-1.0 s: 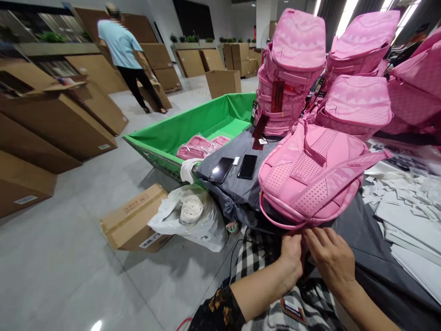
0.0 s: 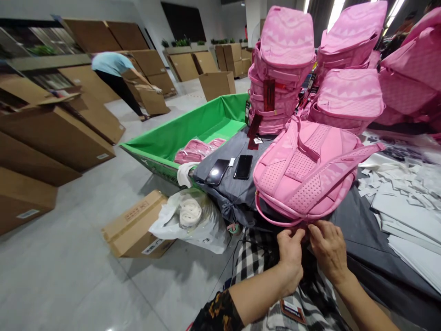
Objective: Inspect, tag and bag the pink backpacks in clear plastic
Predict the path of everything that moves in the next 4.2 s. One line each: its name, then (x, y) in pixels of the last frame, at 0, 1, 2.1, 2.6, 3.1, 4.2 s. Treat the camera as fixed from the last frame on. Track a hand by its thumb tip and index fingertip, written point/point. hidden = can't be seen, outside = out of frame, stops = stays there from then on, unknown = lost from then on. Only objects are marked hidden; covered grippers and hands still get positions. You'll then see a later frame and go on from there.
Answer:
small paper-wrapped tag: (307, 237) (306, 240) (319, 254) hidden hidden (311, 240)
left hand: (307, 229)/(302, 234) (304, 238)/(304, 231) (315, 235)/(308, 232) unknown
right hand: (312, 230)/(307, 228) (311, 228)/(310, 231) (377, 243)/(368, 245) outside outside (317, 228)/(316, 235)

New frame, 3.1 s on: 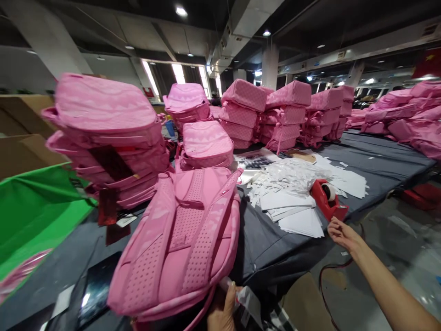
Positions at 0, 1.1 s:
right hand: (328, 213)/(337, 222) (229, 275)/(235, 280)

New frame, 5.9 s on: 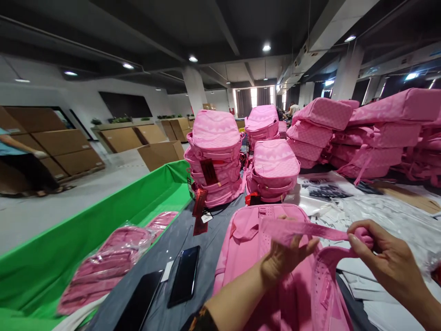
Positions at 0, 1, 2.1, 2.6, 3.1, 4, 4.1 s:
pink backpack: (276, 271) (280, 282) (279, 292) (279, 276) (282, 272) (277, 263) (277, 263)
right hand: (341, 235)/(345, 239) (277, 221)/(281, 208) (286, 244)/(284, 234) (276, 226)/(280, 221) (288, 215)/(282, 210) (245, 216)/(245, 211) (246, 217)/(245, 211)

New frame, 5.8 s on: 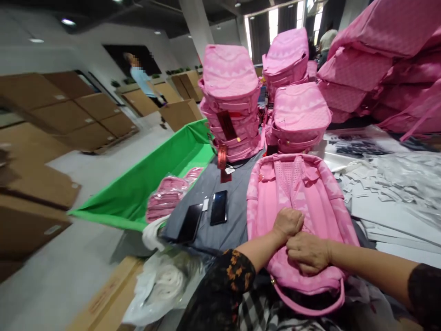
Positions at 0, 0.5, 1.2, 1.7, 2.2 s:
pink backpack: (300, 225) (298, 223) (294, 226) (298, 213) (293, 213)
right hand: (294, 267)/(293, 266) (289, 239)/(285, 240) (309, 221)/(301, 212) (318, 164)/(324, 166) unknown

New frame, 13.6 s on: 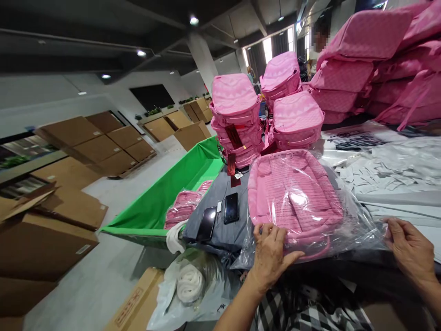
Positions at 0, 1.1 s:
left hand: (302, 251)/(288, 236) (288, 247)/(284, 252)

